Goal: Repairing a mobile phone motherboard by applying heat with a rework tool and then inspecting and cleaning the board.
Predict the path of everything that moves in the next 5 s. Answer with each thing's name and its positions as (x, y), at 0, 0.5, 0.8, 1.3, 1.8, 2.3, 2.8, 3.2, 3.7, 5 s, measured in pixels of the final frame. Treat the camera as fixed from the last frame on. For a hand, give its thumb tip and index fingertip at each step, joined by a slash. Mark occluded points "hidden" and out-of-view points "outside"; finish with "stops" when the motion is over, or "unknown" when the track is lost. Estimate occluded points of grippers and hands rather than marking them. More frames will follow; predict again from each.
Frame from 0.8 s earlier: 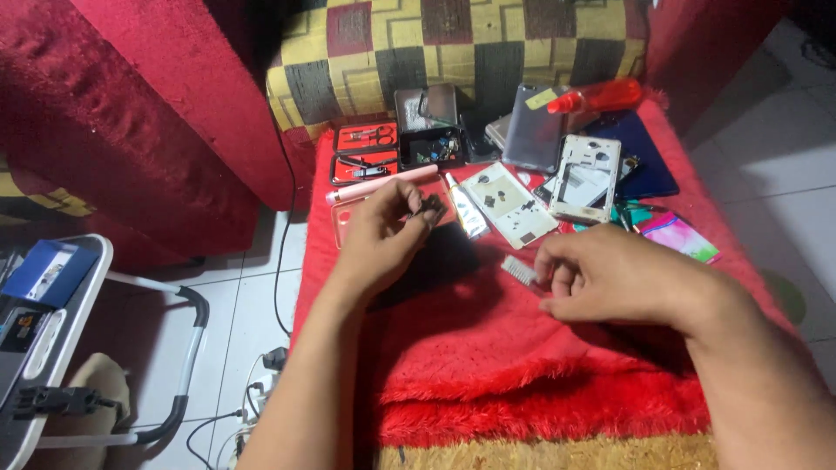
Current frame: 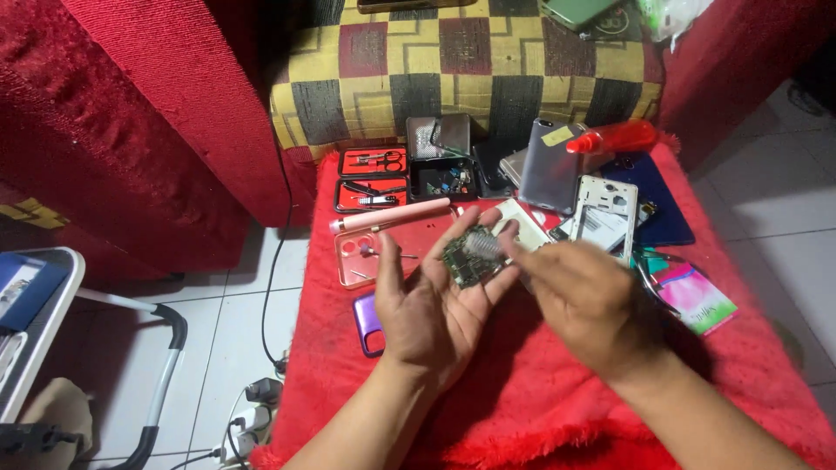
green phone motherboard: (473, 257) (498, 262) (508, 266) (505, 266) (462, 281) (455, 274) (459, 280) (453, 280) (451, 273) (432, 266)
white-bristled toothbrush: (503, 253) (554, 268) (547, 355) (556, 364) (513, 263) (477, 275) (478, 265) (463, 295) (463, 297) (570, 244)
left hand: (376, 235)/(476, 206) (472, 250)/(511, 211) (397, 231)/(510, 203) (392, 230)/(510, 209) (376, 238)/(476, 205) (367, 240)/(472, 206) (373, 241)/(478, 214) (370, 241)/(472, 217) (366, 242)/(467, 207) (414, 233)/(441, 200)
right hand: (532, 268)/(504, 241) (515, 283)/(525, 293) (531, 301)/(528, 293) (538, 301)/(537, 303) (544, 283)/(510, 265) (504, 290)/(473, 268) (505, 277)/(475, 253) (499, 308)/(467, 287) (499, 313)/(465, 292) (566, 253)/(565, 223)

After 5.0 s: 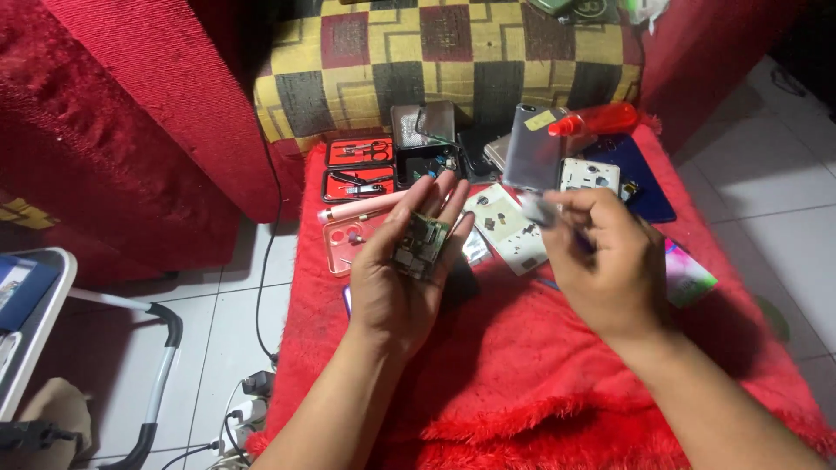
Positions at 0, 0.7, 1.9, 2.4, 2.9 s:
green phone motherboard: (421, 245) (465, 244) (431, 251) (427, 257) (449, 273)
white-bristled toothbrush: (559, 222) (478, 321) (574, 109) (540, 196) (486, 266)
red spray bottle: (598, 120) (598, 120) (587, 122) (549, 297) (499, 289)
left hand: (401, 211)/(430, 179) (361, 207)/(458, 187) (415, 224)/(435, 198) (373, 221)/(425, 206) (368, 240)/(455, 216)
right hand: (555, 231)/(554, 201) (494, 278)/(480, 261) (583, 139)/(576, 107) (541, 239)/(496, 243) (495, 315)/(479, 243)

